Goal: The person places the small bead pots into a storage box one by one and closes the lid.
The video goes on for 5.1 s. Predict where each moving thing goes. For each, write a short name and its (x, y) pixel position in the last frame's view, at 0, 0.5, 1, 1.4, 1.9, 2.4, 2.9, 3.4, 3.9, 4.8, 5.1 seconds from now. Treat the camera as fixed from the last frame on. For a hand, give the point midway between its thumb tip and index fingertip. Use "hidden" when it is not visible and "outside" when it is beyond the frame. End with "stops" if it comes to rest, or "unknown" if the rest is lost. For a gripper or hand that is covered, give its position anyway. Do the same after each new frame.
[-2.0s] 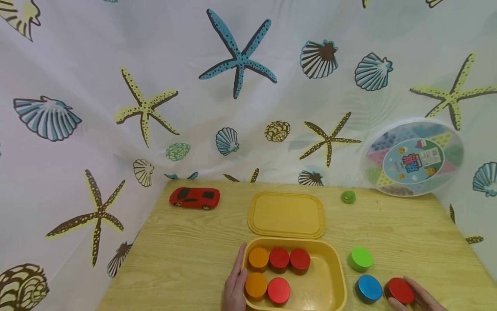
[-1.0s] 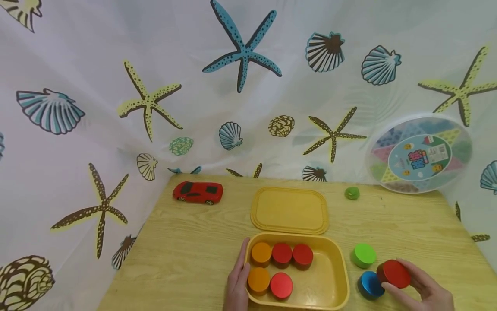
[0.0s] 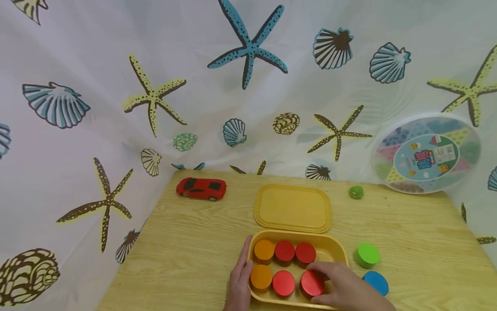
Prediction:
green bead pot: (367, 255) (367, 255) (367, 255) (367, 255) (367, 255) (367, 255) (367, 253) (367, 252) (367, 253) (361, 245) (346, 248)
right hand: (286, 272) (282, 273) (283, 270) (302, 249) (328, 231) (337, 233) (339, 238) (339, 238) (340, 238) (335, 232) (319, 235)

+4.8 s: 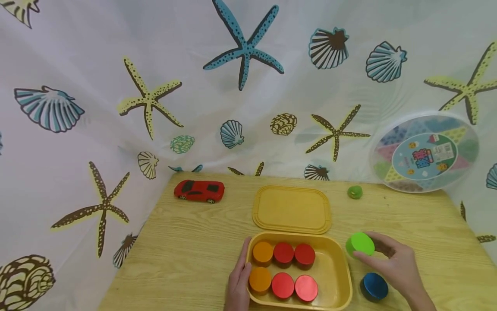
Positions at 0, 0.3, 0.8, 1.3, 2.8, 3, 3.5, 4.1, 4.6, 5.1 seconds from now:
green bead pot: (360, 245) (345, 249) (329, 255) (327, 262) (325, 256) stops
right hand: (334, 233) (318, 236) (303, 247) (302, 251) (333, 240) (337, 248) (341, 265) (341, 265) (344, 267) (343, 262)

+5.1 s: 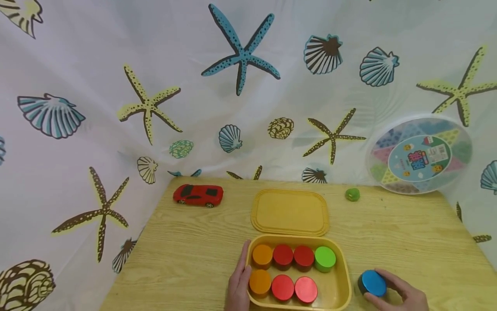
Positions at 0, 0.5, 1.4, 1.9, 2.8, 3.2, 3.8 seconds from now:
blue bead pot: (372, 283) (366, 272) (330, 281) (329, 283) (328, 289) stops
left hand: (237, 240) (237, 240) (236, 240) (236, 240) (224, 218) (233, 205) (242, 199)
right hand: (342, 264) (339, 256) (302, 270) (301, 274) (319, 212) (310, 210) (303, 206)

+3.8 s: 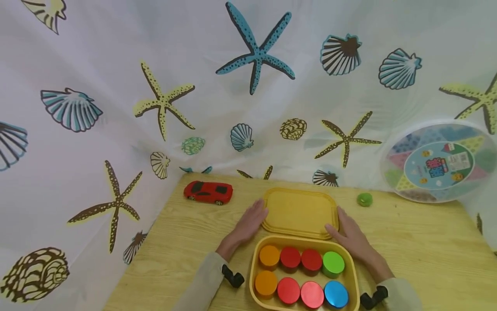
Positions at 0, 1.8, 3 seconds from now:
yellow box lid: (300, 213) (299, 199) (306, 258)
left hand: (251, 199) (237, 186) (245, 215)
right hand: (312, 209) (322, 192) (317, 218)

